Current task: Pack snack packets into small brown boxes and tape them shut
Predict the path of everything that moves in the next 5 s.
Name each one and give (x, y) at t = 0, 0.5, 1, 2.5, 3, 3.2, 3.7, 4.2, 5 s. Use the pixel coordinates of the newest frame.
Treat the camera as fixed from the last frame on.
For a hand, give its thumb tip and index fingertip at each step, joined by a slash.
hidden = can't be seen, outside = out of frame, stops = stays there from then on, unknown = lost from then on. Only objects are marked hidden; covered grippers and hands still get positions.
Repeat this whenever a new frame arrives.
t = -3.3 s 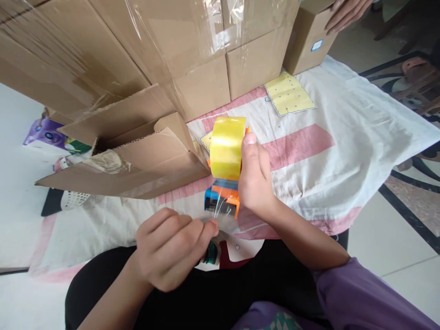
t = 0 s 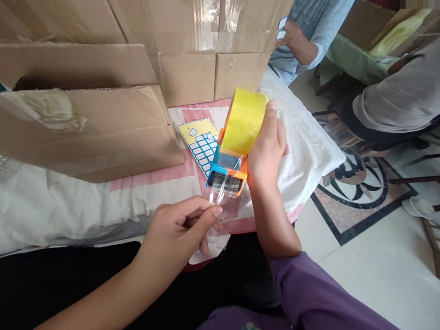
tape dispenser with yellow roll: hidden (232, 143) (227, 140) (191, 177) (252, 130) (265, 120) (262, 136) stops
small brown box with tape patch: (89, 119) (89, 119) (89, 119) (89, 119) (89, 119) (89, 119) (89, 119) (89, 119) (97, 132)
strip of clear tape: (221, 202) (220, 208) (216, 208) (184, 253) (102, 189) (81, 192) (24, 201) outside hidden
left hand: (223, 208)/(218, 230) (220, 222)/(216, 241) (213, 225)/(213, 229) (181, 235)/(194, 236) (89, 182)/(110, 190) (66, 177)/(91, 202) outside/(45, 199) outside/(17, 219) outside

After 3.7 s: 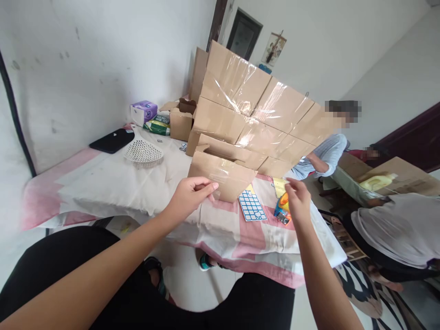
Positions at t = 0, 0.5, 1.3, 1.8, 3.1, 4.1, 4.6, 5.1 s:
strip of clear tape: (215, 192) (215, 186) (284, 181) (265, 155) (227, 148) (224, 155) (223, 159) (223, 160)
left hand: (217, 183)/(214, 194) (217, 188)/(214, 198) (202, 167)/(208, 156) (211, 159)/(208, 163) (210, 159)/(213, 132) (214, 163)/(218, 160) (219, 166)/(218, 161) (224, 169)/(218, 161)
right hand: (287, 184)/(288, 181) (221, 180)/(219, 181) (283, 176)/(280, 182) (273, 151)/(273, 158) (232, 139)/(233, 144) (230, 150)/(229, 156) stops

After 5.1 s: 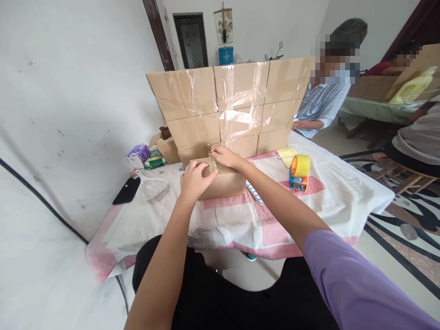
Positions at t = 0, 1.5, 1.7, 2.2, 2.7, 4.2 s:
left hand: (215, 171)/(210, 167) (215, 172)/(208, 164) (214, 172)/(208, 164) (214, 172)/(208, 165) (214, 171)/(207, 164) (221, 180)/(215, 173)
right hand: (213, 153)/(215, 157) (201, 153)/(214, 159) (202, 154)/(212, 159) (212, 164)/(216, 163) (211, 166)/(219, 166) (209, 168)/(218, 166)

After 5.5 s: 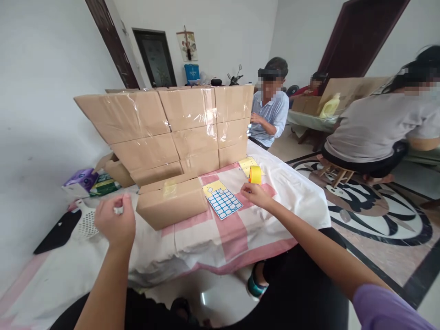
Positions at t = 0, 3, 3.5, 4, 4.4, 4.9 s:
small brown box with tape patch: (172, 202) (297, 144) (263, 142) (259, 141) stops
strip of clear tape: (169, 190) (301, 131) hidden hidden hidden hidden
right hand: (242, 192)/(241, 195) (303, 170)/(333, 142) (259, 154)/(273, 140) (254, 133)/(251, 134) (247, 132)/(248, 132) (251, 133)/(253, 132)

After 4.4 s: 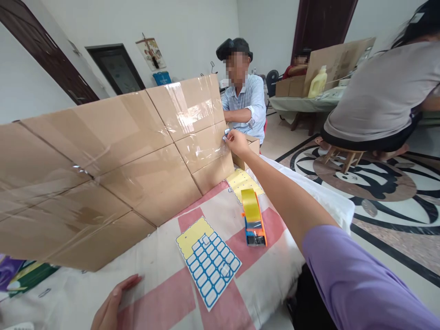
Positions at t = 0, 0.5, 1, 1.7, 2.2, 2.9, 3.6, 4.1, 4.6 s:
left hand: (116, 285)/(134, 280) (124, 284)/(138, 280) (126, 285)/(138, 281) (130, 285)/(139, 282) (131, 285)/(140, 284) (132, 285)/(141, 283) (137, 283)/(143, 282) (144, 284)/(149, 284) (146, 284)/(150, 287)
right hand: (227, 140)/(227, 140) (232, 141)/(233, 139) (228, 130)/(228, 129) (235, 182)/(237, 175) (238, 179)/(241, 177) (238, 173)/(244, 170) (234, 185)/(231, 179) (238, 191)/(234, 190) unknown

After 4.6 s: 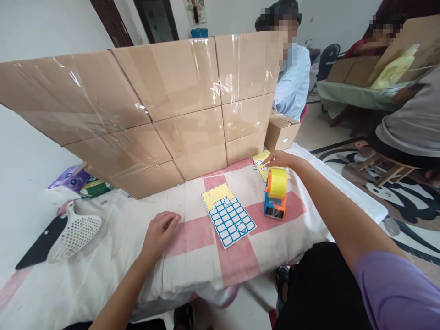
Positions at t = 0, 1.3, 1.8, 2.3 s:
small brown box with torn flaps: hidden (52, 155) outside (148, 266)
left hand: (179, 218)/(180, 221) (69, 162)/(64, 166) outside (72, 299)/(98, 282)

